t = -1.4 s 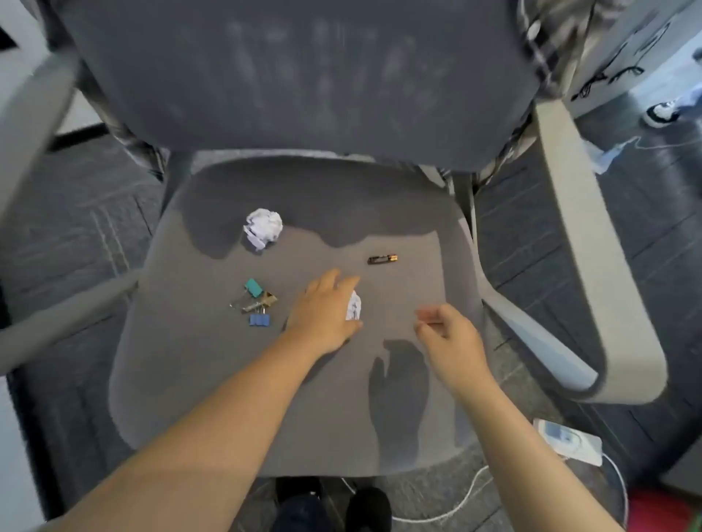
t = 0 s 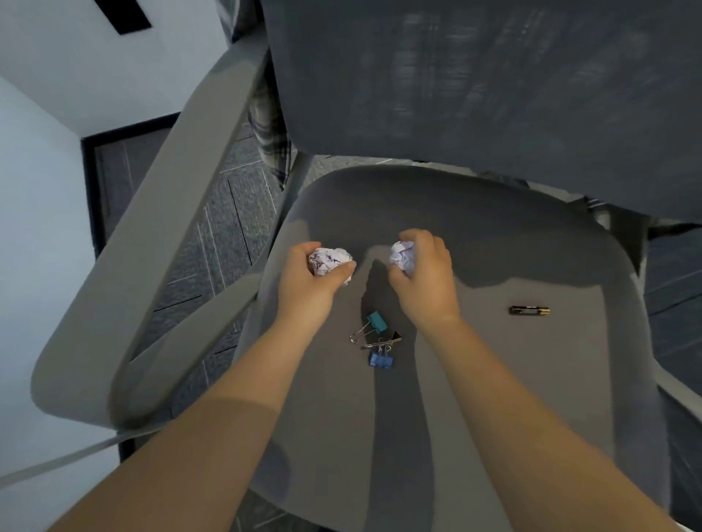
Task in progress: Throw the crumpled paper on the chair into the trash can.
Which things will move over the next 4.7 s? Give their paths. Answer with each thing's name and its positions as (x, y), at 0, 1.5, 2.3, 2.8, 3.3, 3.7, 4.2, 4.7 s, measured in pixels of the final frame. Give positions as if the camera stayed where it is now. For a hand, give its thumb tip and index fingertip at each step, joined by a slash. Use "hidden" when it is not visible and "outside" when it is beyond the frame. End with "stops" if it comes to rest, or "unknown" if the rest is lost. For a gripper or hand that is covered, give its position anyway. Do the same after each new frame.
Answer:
crumpled white paper ball: (330, 262) hidden outside hidden hidden hidden hidden hidden
crumpled white paper ball: (403, 257) hidden outside outside hidden hidden hidden hidden

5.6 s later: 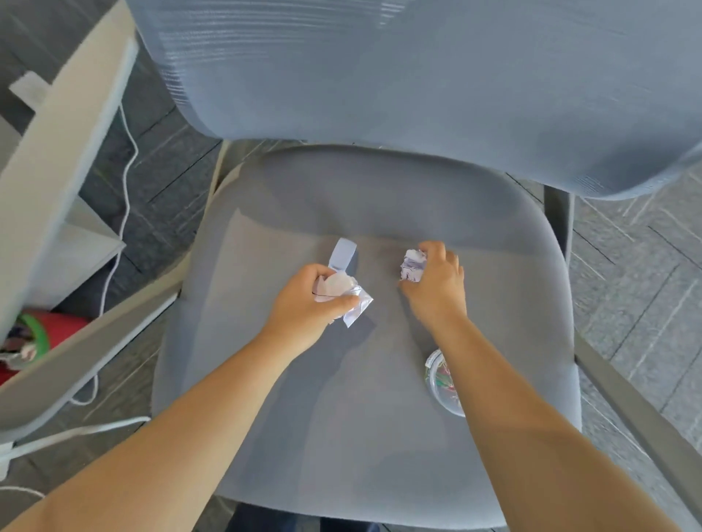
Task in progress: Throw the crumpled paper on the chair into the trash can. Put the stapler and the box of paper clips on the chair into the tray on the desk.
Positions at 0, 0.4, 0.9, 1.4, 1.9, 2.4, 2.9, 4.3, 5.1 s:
loosely crumpled white paper: (343, 295) (308, 276) hidden hidden outside outside hidden hidden hidden
small crumpled white paper ball: (414, 265) (400, 224) hidden hidden outside hidden hidden hidden hidden
clear round box of paper clips: (446, 381) (446, 381) (446, 381) (446, 381) (446, 381) (446, 381) (446, 381) (446, 381) (427, 303)
left hand: (357, 292)/(345, 279) (326, 265)/(304, 262) unknown
right hand: (410, 274)/(420, 245) (381, 231)/(402, 201) unknown

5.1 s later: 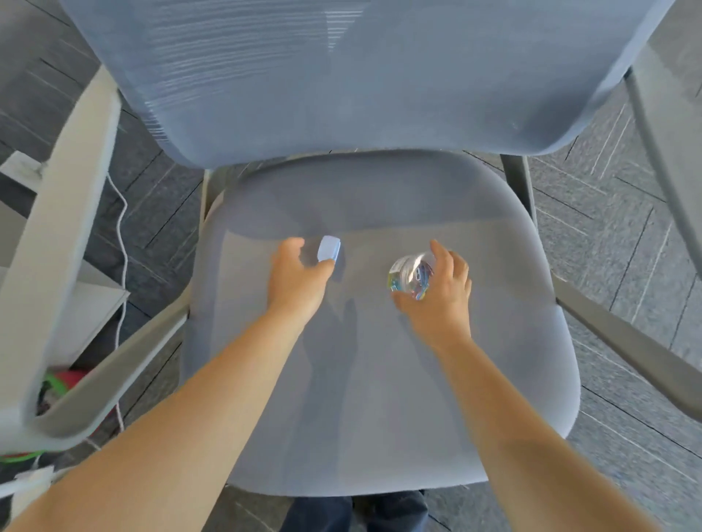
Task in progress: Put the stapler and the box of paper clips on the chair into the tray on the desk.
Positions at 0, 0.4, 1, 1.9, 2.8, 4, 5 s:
small pale blue stapler: (328, 250) (326, 245) (115, 215) hidden hidden hidden hidden
clear round box of paper clips: (411, 276) (402, 268) (298, 193) hidden hidden outside hidden
left hand: (326, 255)/(300, 235) (325, 248)/(323, 260) (71, 202)/(105, 215) unknown
right hand: (396, 287)/(433, 236) (381, 277)/(423, 233) (244, 233)/(330, 86) unknown

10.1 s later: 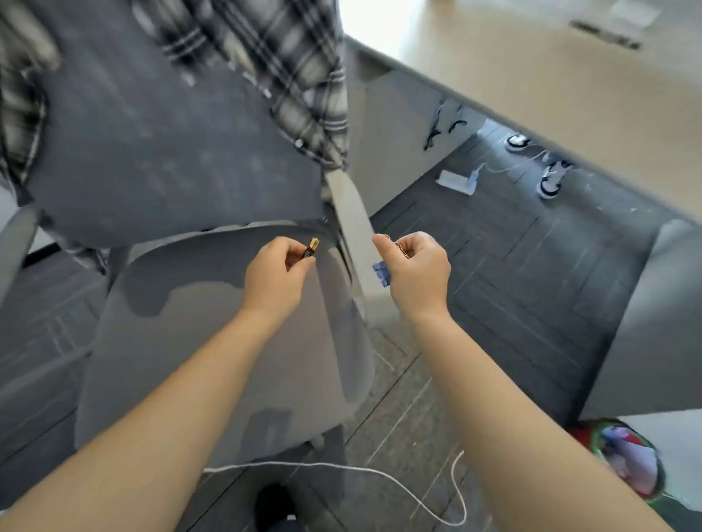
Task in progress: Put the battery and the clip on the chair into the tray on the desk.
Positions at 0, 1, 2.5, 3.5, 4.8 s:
bunch of colored binder clips: (384, 271) outside outside outside hidden
black and gold battery: (310, 248) outside hidden hidden hidden
left hand: (308, 254)/(307, 250) outside outside outside outside
right hand: (379, 228)/(397, 256) outside outside outside outside

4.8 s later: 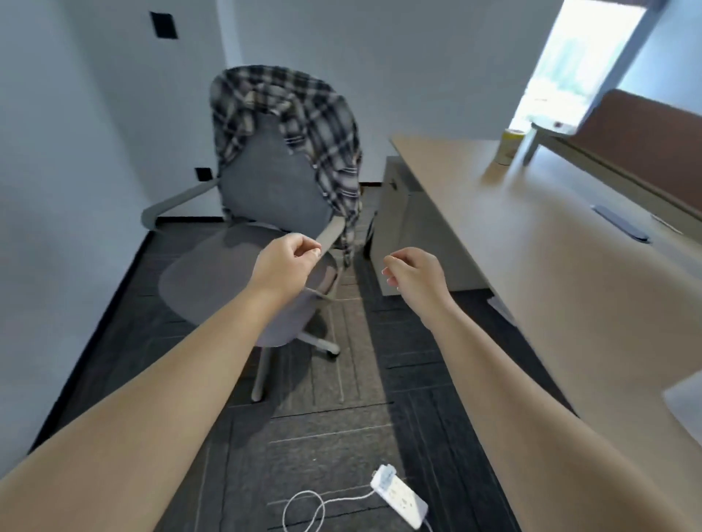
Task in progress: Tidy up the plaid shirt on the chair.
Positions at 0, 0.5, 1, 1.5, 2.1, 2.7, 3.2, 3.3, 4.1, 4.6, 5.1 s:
gray office chair with armrests: (241, 280) (241, 280) (241, 280) (241, 280) (227, 255) (214, 245) (157, 206) (157, 206) (132, 151) (112, 175) (66, 193)
black and white plaid shirt: (291, 115) (291, 115) (291, 115) (291, 115) (291, 115) (188, 149) (137, 107) (137, 107) (123, 121) (114, 138) (109, 158)
left hand: (315, 245)/(321, 246) (44, 223)/(66, 226) (10, 190)/(29, 193) (79, 174)/(85, 176) (133, 188)/(140, 194) (121, 192)/(129, 197) (79, 162)/(90, 167) (72, 148)/(83, 154) (108, 76)/(119, 79) (129, 89)/(140, 59) (123, 92)/(132, 83)
right hand: (388, 255)/(379, 264) (150, 239)/(132, 245) (112, 193)/(97, 196) (148, 181)/(138, 180) (174, 200)/(181, 204) (160, 222)/(173, 222) (134, 172)/(154, 171) (125, 153)/(147, 153) (135, 88)/(127, 81) (109, 104)/(113, 98) (106, 106)/(124, 112)

